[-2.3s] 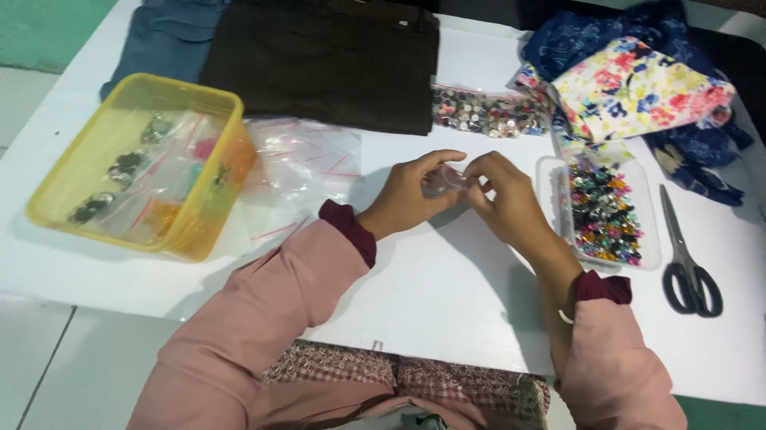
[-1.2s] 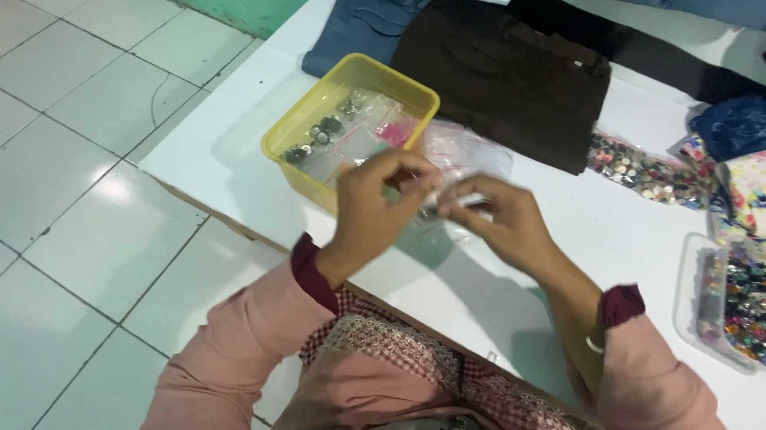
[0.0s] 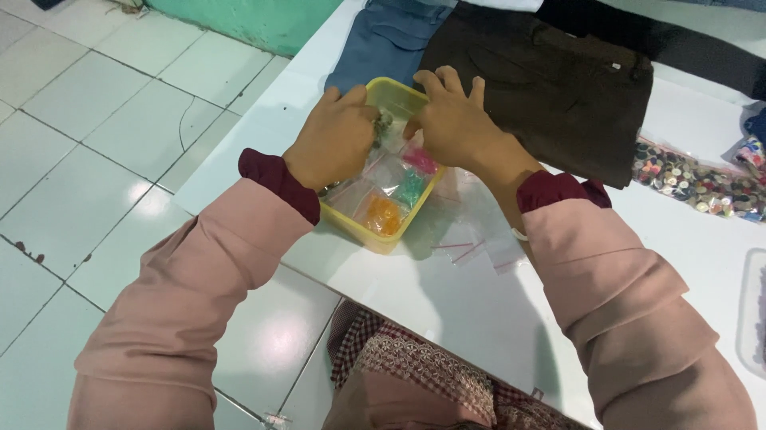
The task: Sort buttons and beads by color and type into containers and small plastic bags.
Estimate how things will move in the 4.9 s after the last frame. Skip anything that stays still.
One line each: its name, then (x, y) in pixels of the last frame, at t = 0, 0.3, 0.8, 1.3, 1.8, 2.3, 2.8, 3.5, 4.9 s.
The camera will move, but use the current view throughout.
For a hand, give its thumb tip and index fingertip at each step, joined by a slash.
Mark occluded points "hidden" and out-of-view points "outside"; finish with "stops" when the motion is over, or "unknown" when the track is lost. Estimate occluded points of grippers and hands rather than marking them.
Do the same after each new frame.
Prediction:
small zip bag of shiny buttons: (385, 129) (401, 133) stops
round black button: hidden hidden hidden hidden hidden outside outside (636, 250) (634, 252)
round black button: hidden hidden hidden hidden hidden outside outside (647, 255) (645, 256)
left hand: (361, 140)/(360, 147) (366, 121)/(385, 131) (658, 245)/(667, 247) outside outside outside outside (646, 258)/(648, 247) outside
right hand: (434, 145)/(409, 143) (487, 125)/(451, 122) outside/(752, 225) outside outside outside outside (662, 265)/(657, 249) outside

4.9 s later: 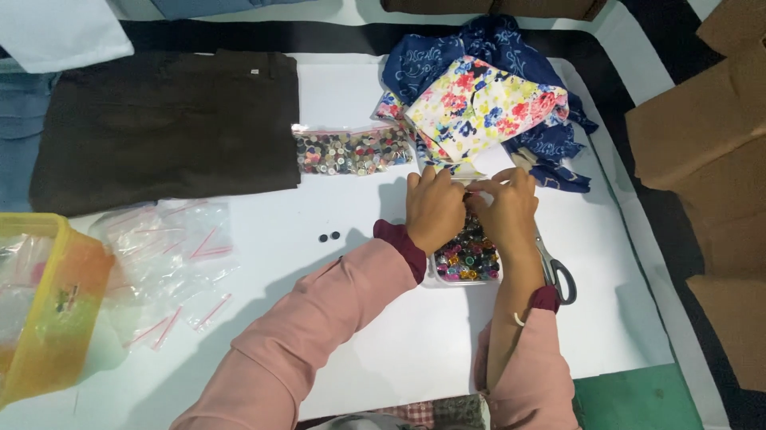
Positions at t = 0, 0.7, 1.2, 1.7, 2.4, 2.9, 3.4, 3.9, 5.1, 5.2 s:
round black button: hidden hidden hidden (420, 204) (321, 245) stops
left hand: (465, 195)/(456, 201) (459, 195)/(453, 203) (458, 196)/(460, 202) (417, 212)/(416, 205) (317, 253)/(314, 245) (316, 256)/(312, 240) (389, 267)/(395, 256) (436, 245)/(434, 245) (310, 262)/(302, 260) (311, 263)/(305, 260)
right hand: (477, 202)/(471, 192) (492, 178)/(498, 177) (487, 175)/(493, 174) (498, 175)/(507, 171) (343, 248)/(341, 244) (336, 250)/(329, 244) (459, 226)/(453, 220) (455, 254)/(453, 241) (430, 232)/(435, 227) (388, 253)/(381, 249)

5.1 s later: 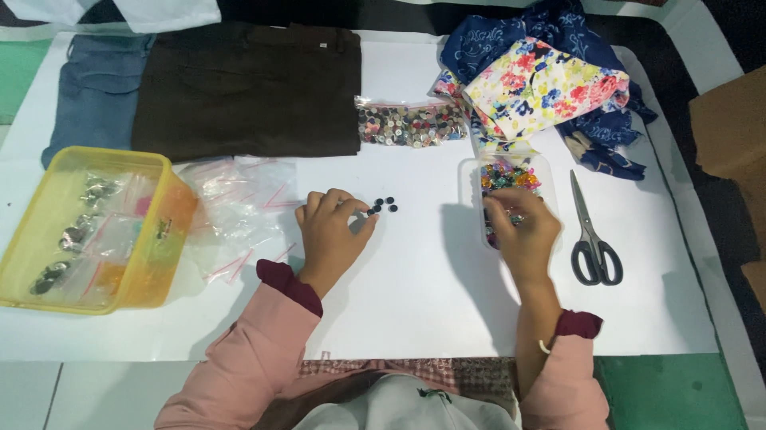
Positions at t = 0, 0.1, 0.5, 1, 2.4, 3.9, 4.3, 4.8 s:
left hand: (371, 219)/(364, 215) (370, 220)/(365, 217) (374, 220)/(369, 214) (413, 239)/(419, 228) (493, 210)/(501, 204) (371, 219)/(375, 217) (370, 226)/(371, 225) (355, 235)/(351, 225)
right hand: (487, 198)/(494, 192) (444, 216)/(439, 209) (397, 219)/(394, 213) (462, 204)/(460, 196) (508, 224)/(511, 218) (464, 209)/(465, 204) (399, 230)/(400, 224) (390, 222)/(385, 215)

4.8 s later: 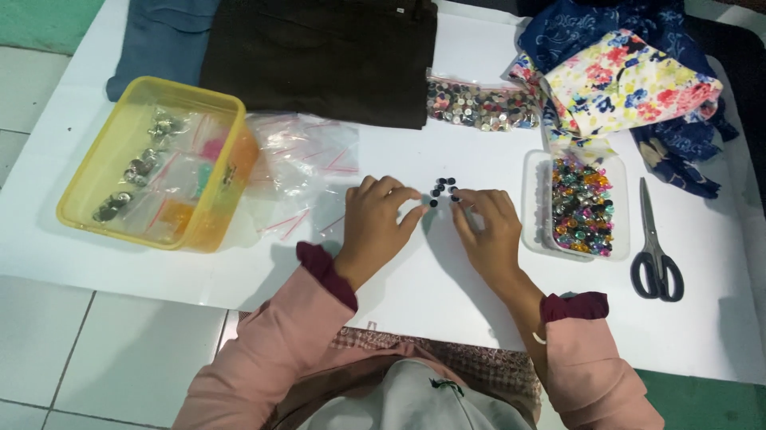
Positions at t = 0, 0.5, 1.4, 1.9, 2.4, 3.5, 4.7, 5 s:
small clear zip bag with red seal: (329, 220) (328, 221) (354, 231) (447, 178) (448, 176) (441, 169) (440, 169) (435, 167)
left hand: (420, 210)/(417, 200) (316, 234)/(318, 215) (347, 228)/(346, 229) (440, 189)/(447, 163) (446, 176)/(459, 148) (444, 177)/(443, 146) (445, 177)/(443, 148) (440, 173)/(436, 142)
right hand: (458, 202)/(455, 194) (347, 222)/(342, 211) (356, 224)/(348, 224) (451, 176)/(444, 175) (450, 177)/(450, 160) (452, 186)/(449, 177) (467, 165)/(459, 159) (434, 196)/(441, 179)

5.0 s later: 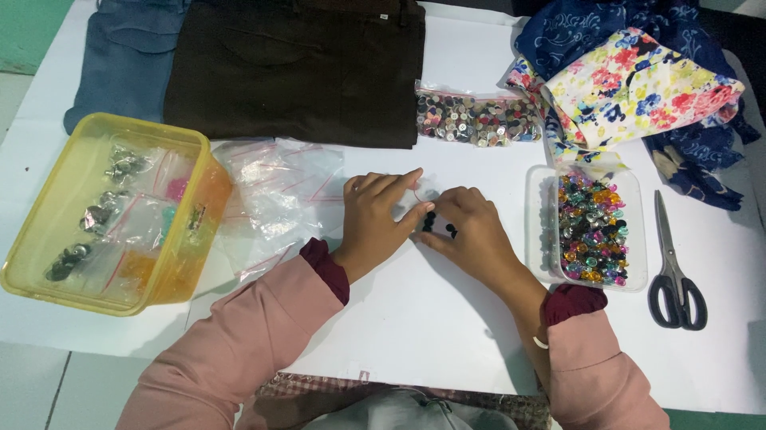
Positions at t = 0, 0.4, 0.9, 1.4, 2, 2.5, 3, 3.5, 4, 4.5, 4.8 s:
round black button: (450, 227) (450, 227) (450, 227) (450, 227) (450, 227) (445, 224) (451, 198) (438, 201) hidden hidden hidden
round black button: (454, 234) (454, 234) (454, 234) (454, 234) (454, 234) (454, 234) (454, 234) (454, 234) (454, 234) (452, 230) (455, 209)
left hand: (427, 205)/(422, 171) (430, 207)/(423, 176) (429, 209)/(425, 178) (436, 221)/(437, 190) (434, 213)/(431, 178) (436, 215)/(433, 181) (437, 216)/(433, 182) (436, 220)/(439, 187) (438, 217)/(434, 177) stops
right hand: (423, 230)/(430, 210) (433, 218)/(429, 214) (450, 197)/(446, 193) (441, 204)/(439, 197) (447, 215)/(460, 205) (448, 231)/(448, 218) (454, 205)/(454, 194) (441, 204)/(445, 193) (449, 209)/(456, 209) (453, 238)/(450, 225) (453, 215)/(451, 203)

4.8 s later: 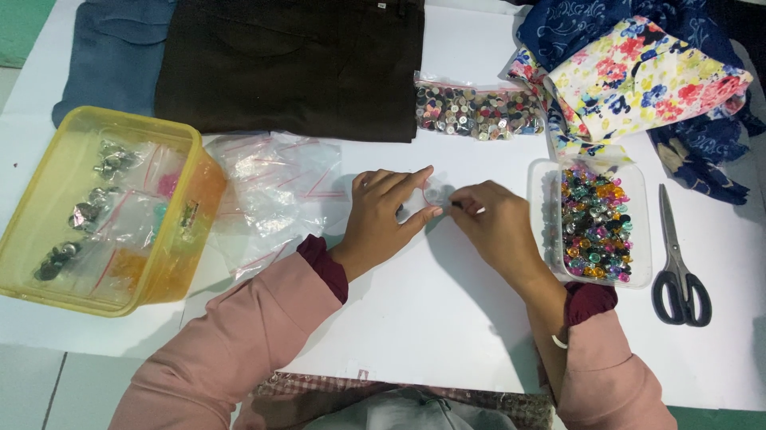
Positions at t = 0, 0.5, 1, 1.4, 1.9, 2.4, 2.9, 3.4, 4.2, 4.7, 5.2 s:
small clear zip bag with red seal: (431, 195) (428, 202) (430, 199) (425, 211) (306, 260) outside outside outside (30, 301) hidden hidden
left hand: (436, 209)/(431, 171) (437, 214)/(438, 176) (441, 212)/(446, 179) (429, 209)/(433, 197) (316, 258)/(311, 254) (56, 274)/(41, 273) outside/(18, 290) (57, 273)/(52, 296) (479, 220)/(458, 229) (575, 210)/(570, 206) (590, 208)/(594, 199)
right hand: (454, 211)/(453, 197) (457, 194)/(444, 183) (448, 197)/(446, 193) (448, 201)/(449, 192) (358, 245)/(358, 234) (100, 263)/(70, 260) (72, 255)/(71, 263) (112, 267)/(114, 261) (582, 174)/(570, 158) (623, 207)/(609, 192) (624, 212)/(615, 194)

